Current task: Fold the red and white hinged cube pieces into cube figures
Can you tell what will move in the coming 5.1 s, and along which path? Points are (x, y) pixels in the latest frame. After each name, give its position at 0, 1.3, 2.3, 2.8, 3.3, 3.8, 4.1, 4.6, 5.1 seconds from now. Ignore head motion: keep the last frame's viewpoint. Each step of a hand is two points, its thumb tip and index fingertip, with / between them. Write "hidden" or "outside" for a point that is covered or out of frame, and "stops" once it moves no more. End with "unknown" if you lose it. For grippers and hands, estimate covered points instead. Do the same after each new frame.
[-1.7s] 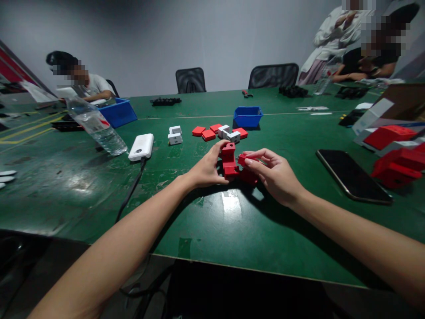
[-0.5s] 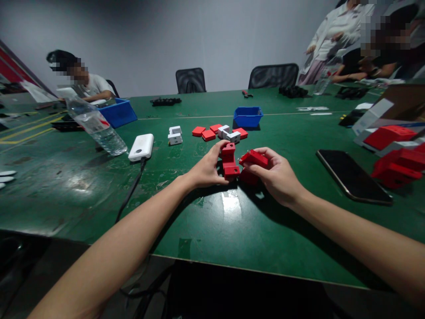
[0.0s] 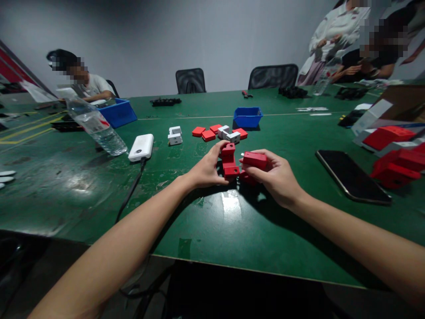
right hand: (242, 169)/(247, 159) (247, 158)/(245, 156) (239, 168)/(245, 152) (242, 162)/(248, 155) (260, 146)/(248, 164) (245, 160)/(254, 153) (243, 163)/(252, 155) (250, 154)/(255, 162) (264, 146)/(247, 159)

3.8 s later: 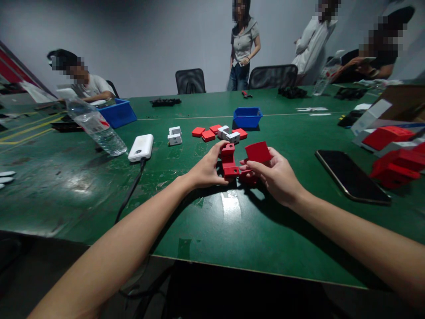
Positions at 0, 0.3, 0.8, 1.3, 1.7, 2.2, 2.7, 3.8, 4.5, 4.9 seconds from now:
red square block with rounded corner: (258, 153) (257, 154) (255, 154) (257, 153) (250, 155) (247, 158) (254, 160) (251, 164) stops
right hand: (244, 161)/(254, 153) (242, 164)/(252, 155) (250, 155)/(254, 163) (263, 146)/(247, 159) (258, 145)/(245, 161) (252, 159)/(242, 152) (241, 171)/(246, 148) (238, 172)/(249, 155) (242, 173)/(246, 148) (244, 173)/(246, 152)

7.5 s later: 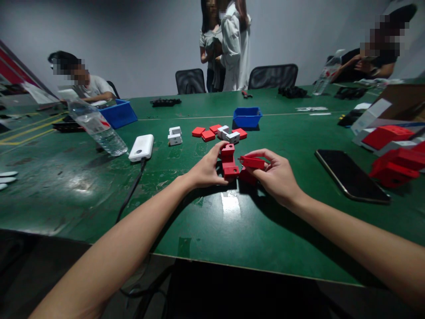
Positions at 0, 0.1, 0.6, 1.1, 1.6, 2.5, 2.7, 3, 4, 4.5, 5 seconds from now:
red square block with rounded corner: (253, 163) (253, 162) (254, 159) (252, 160) (247, 158) (246, 157) (247, 160) (248, 162) (246, 158) (244, 163) (245, 162)
right hand: (245, 170)/(246, 159) (244, 169)/(246, 158) (241, 165)/(244, 160) (242, 168)/(243, 159) (240, 167)/(238, 159) (243, 162)/(244, 155) (243, 162)/(250, 155) (243, 163)/(256, 156) (242, 161)/(243, 152) (241, 165)/(248, 149) (239, 167)/(244, 155)

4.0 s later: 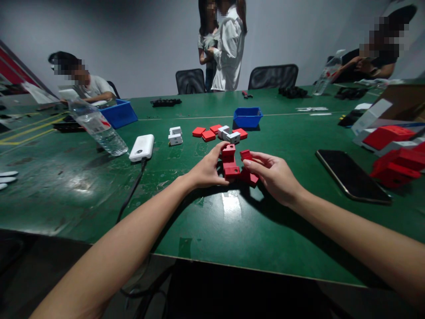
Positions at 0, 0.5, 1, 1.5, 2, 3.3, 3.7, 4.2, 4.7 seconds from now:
red square block with rounded corner: (246, 158) (244, 163) (246, 162) (253, 161) (252, 160) (256, 159) (256, 161) (253, 167) (255, 163)
right hand: (243, 161)/(244, 152) (241, 165)/(248, 149) (240, 167)/(245, 155) (239, 166)/(246, 154) (244, 165)/(250, 156) (242, 169)/(250, 146) (245, 171)/(249, 153) (241, 175)/(244, 157) (239, 167)/(246, 156)

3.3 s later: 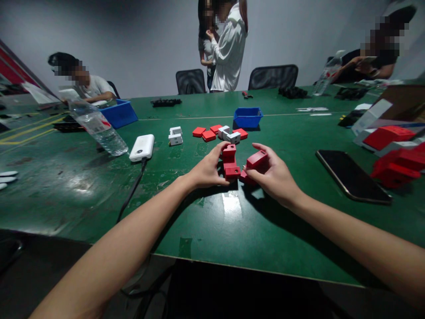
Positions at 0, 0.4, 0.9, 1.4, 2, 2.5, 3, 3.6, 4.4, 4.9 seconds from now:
right hand: (243, 169)/(251, 146) (245, 171)/(250, 153) (242, 175)/(245, 157) (240, 167)/(247, 156) (241, 170)/(253, 151) (247, 169)/(252, 148) (251, 168)/(257, 147) (248, 160)/(252, 148) (243, 166)/(247, 158) (259, 147)/(245, 150)

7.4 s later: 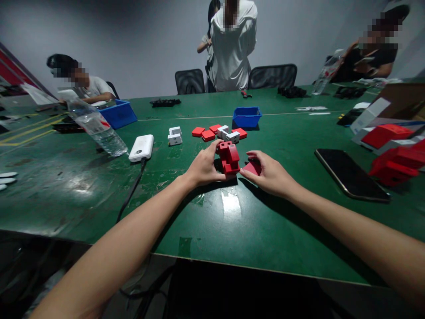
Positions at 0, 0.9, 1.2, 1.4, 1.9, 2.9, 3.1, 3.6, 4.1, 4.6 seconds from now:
flat red square block: (252, 168) (251, 158) (252, 158) (251, 156) (251, 154) (256, 159) (256, 157) (255, 160) (257, 157) (251, 157)
right hand: (241, 171)/(244, 156) (245, 166)/(246, 155) (247, 167)/(245, 153) (247, 165)/(246, 151) (247, 159)/(251, 146) (245, 167)/(249, 157) (243, 164)/(246, 159) (240, 166)/(249, 162) (248, 169)/(244, 153) (245, 160)/(249, 149)

